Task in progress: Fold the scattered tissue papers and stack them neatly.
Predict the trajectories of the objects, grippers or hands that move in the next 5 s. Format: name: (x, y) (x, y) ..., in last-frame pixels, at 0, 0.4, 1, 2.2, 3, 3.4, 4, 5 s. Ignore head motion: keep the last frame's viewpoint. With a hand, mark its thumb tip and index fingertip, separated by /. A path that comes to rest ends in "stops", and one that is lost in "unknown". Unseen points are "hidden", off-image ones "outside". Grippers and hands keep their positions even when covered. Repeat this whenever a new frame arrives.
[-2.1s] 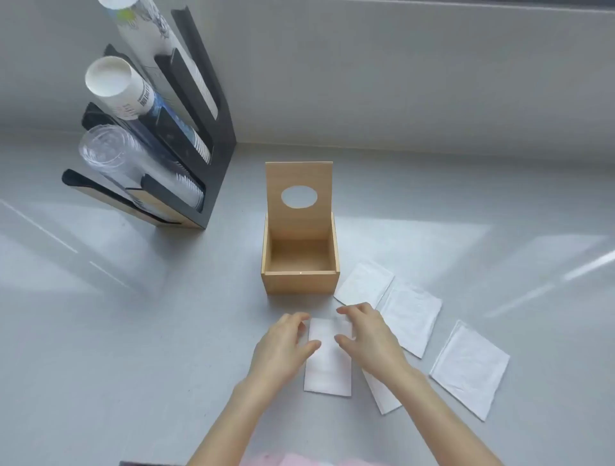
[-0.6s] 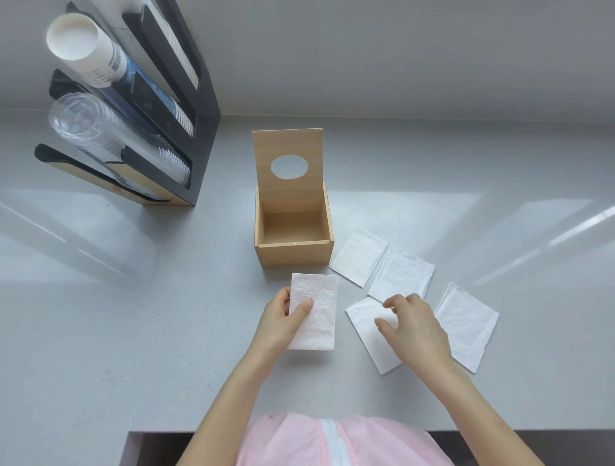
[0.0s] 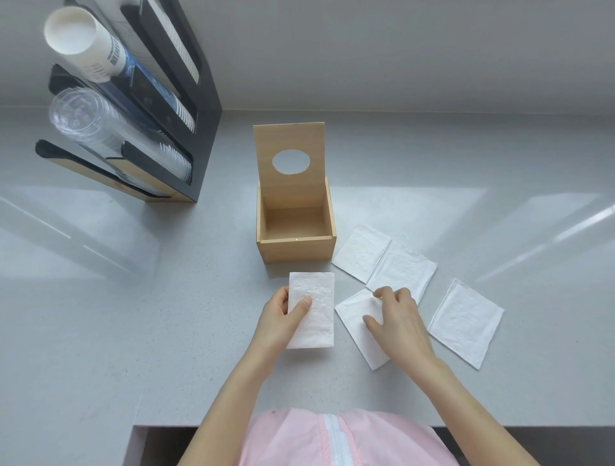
folded white tissue: (311, 309) (307, 309) (314, 322) hidden hidden hidden hidden hidden
folded white tissue: (368, 327) (362, 329) (325, 304) (381, 310) (422, 308) (411, 322) hidden hidden
folded white tissue: (403, 275) (403, 275) (403, 275) (403, 275) (399, 280) (404, 263) (384, 314) (380, 316)
left hand: (310, 293)/(312, 291) (302, 293)/(306, 290) (311, 292)/(328, 292) (340, 299)/(348, 289) (351, 294)/(363, 285) (341, 296)/(356, 287) (370, 291)/(378, 293) (364, 306)/(373, 298)
right hand: (369, 311)/(376, 291) (366, 316)/(363, 298) (341, 285)/(329, 278) (378, 278)/(372, 276) (420, 269)/(418, 263) (417, 257)/(418, 252) (384, 288)/(393, 301) (447, 297)/(453, 273)

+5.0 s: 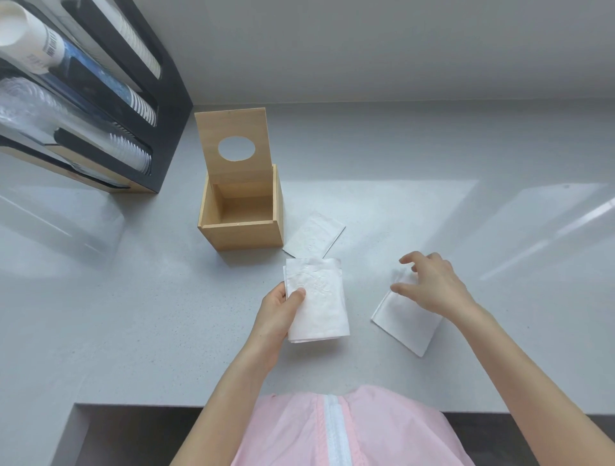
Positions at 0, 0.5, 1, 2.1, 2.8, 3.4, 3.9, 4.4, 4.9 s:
folded white tissue: (409, 314) (407, 314) (380, 303) (318, 306) (296, 286) (292, 286) (293, 304) hidden hidden
folded white tissue: (314, 238) (314, 238) (314, 238) (314, 238) (314, 238) (318, 242) (313, 266) (302, 293) (297, 296)
left hand: (302, 290)/(314, 283) (305, 290)/(318, 284) (298, 289)/(312, 282) (300, 282)/(322, 285) (280, 275)/(294, 274) (276, 276)/(290, 275) (281, 281)/(297, 277) (278, 277)/(302, 276) (288, 287)/(297, 279)
right hand: (393, 283)/(403, 259) (405, 298)/(414, 289) (382, 283)/(389, 290) (314, 275)/(311, 276) (321, 237)/(340, 219) (334, 239)/(331, 219) (320, 245)/(320, 243) (308, 277)/(312, 275) (301, 277)/(307, 270)

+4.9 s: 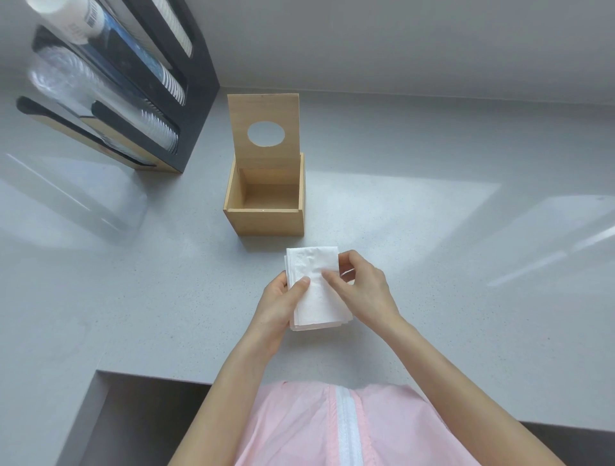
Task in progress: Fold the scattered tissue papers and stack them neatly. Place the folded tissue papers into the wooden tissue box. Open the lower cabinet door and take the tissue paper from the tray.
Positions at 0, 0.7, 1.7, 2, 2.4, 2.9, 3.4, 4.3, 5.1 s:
folded white tissue: (317, 286) (262, 251) (266, 181) (269, 191) (271, 197) (270, 200) (267, 199) (268, 204) hidden
left hand: (309, 277)/(318, 269) (240, 244)/(247, 238) (240, 170)/(235, 171) (247, 182)/(240, 178) (250, 190)/(245, 190) (257, 191)/(258, 199) (253, 193)/(242, 212) (251, 310)/(236, 284) outside/(192, 446)
right hand: (323, 268)/(329, 261) (280, 269)/(280, 256) (296, 168)/(298, 171) (302, 177)/(297, 183) (303, 184)/(296, 188) (294, 189)/(288, 198) (287, 195)/(282, 201) (288, 308)/(283, 264) outside/(267, 422)

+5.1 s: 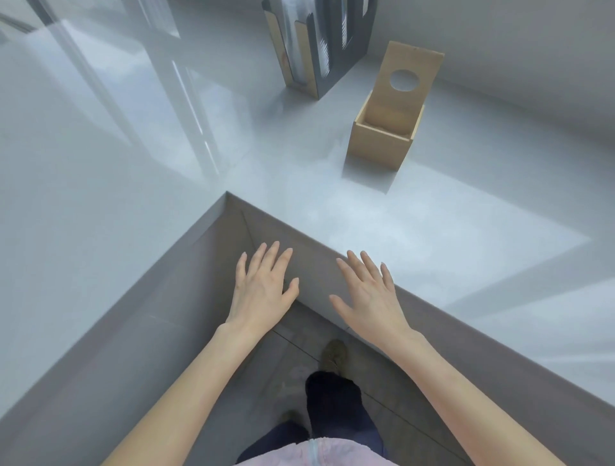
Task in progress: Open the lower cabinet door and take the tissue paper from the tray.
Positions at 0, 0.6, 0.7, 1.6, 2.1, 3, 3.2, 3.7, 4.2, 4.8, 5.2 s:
white cabinet door: (293, 274) (293, 274) (293, 274) (293, 274) (304, 282) (241, 301) (225, 301) (218, 299) (221, 283) stops
left hand: (294, 273)/(287, 239) (312, 298)/(307, 265) (318, 297)/(314, 263) (350, 291)/(350, 266) (331, 309)/(328, 304) (241, 350)/(245, 341) (209, 351)/(219, 345) (189, 349)/(203, 340) (241, 307)/(248, 286) (291, 267)/(288, 245) (306, 260)/(300, 245)
right hand: (332, 288)/(338, 251) (341, 312)/(343, 277) (349, 312)/(350, 279) (372, 321)/(375, 291) (349, 342)/(340, 313) (233, 390)/(238, 359) (196, 392)/(206, 358) (167, 391)/(181, 355) (245, 328)/(263, 297) (294, 279)/(307, 258) (311, 275)/(323, 258)

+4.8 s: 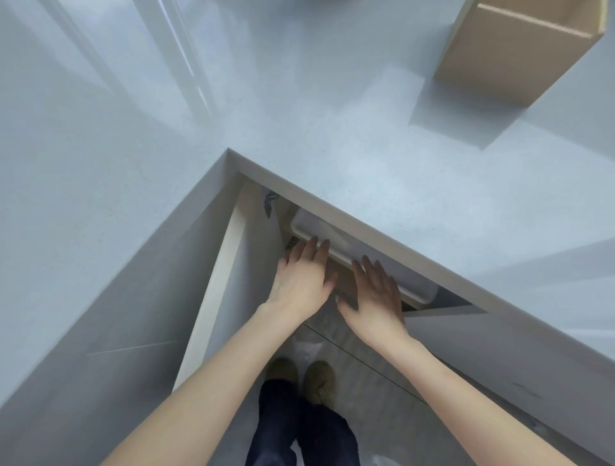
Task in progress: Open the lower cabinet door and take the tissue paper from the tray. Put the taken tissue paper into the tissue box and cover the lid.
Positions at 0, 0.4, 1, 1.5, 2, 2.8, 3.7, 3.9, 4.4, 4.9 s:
stack of white tissues: (334, 235) (334, 235) (349, 223) (351, 227) (328, 265) (266, 289) outside outside outside outside
left hand: (333, 268)/(326, 232) (344, 247)/(334, 225) (339, 220)/(327, 210) (340, 230)/(333, 221) (323, 267)/(328, 266) (275, 252)/(299, 243) outside/(453, 3) outside outside outside
right hand: (337, 285)/(354, 250) (353, 268)/(367, 244) (356, 229)/(357, 230) (355, 228)/(354, 226) (340, 272)/(334, 266) (316, 286)/(291, 259) (545, 68)/(508, 82) (595, 39)/(563, 49) outside outside

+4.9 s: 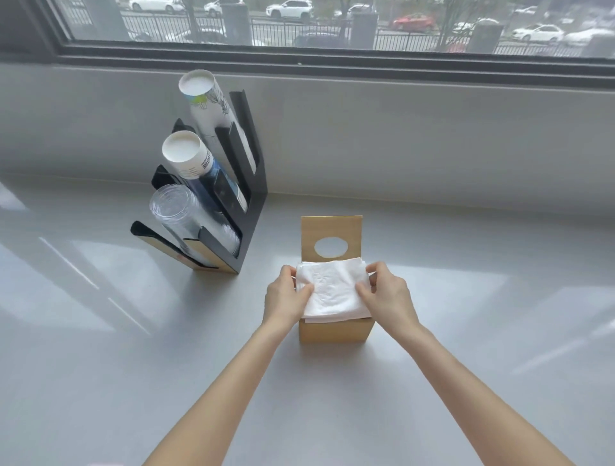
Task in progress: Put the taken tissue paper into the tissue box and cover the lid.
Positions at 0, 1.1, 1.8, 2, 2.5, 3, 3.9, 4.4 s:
stack of white tissues: (333, 290) (335, 302) (331, 304) (332, 305) (332, 299) (332, 299) hidden hidden
wooden tissue box lid with oval hole: (331, 247) (331, 247) (331, 247) (331, 247) (331, 247) (335, 248) (333, 286) (333, 290)
left hand: (309, 281)/(299, 276) (318, 276)/(314, 273) (313, 307)/(310, 302) (318, 306)/(313, 303) (323, 225)/(326, 207) (322, 222)/(322, 213) (311, 313)/(320, 304) (303, 324)/(317, 312)
right hand: (363, 279)/(366, 271) (360, 288)/(355, 285) (344, 304)/(351, 316) (346, 292)/(333, 295) (359, 223)/(353, 203) (355, 227)/(350, 216) (354, 315)/(346, 302) (355, 325)/(345, 311)

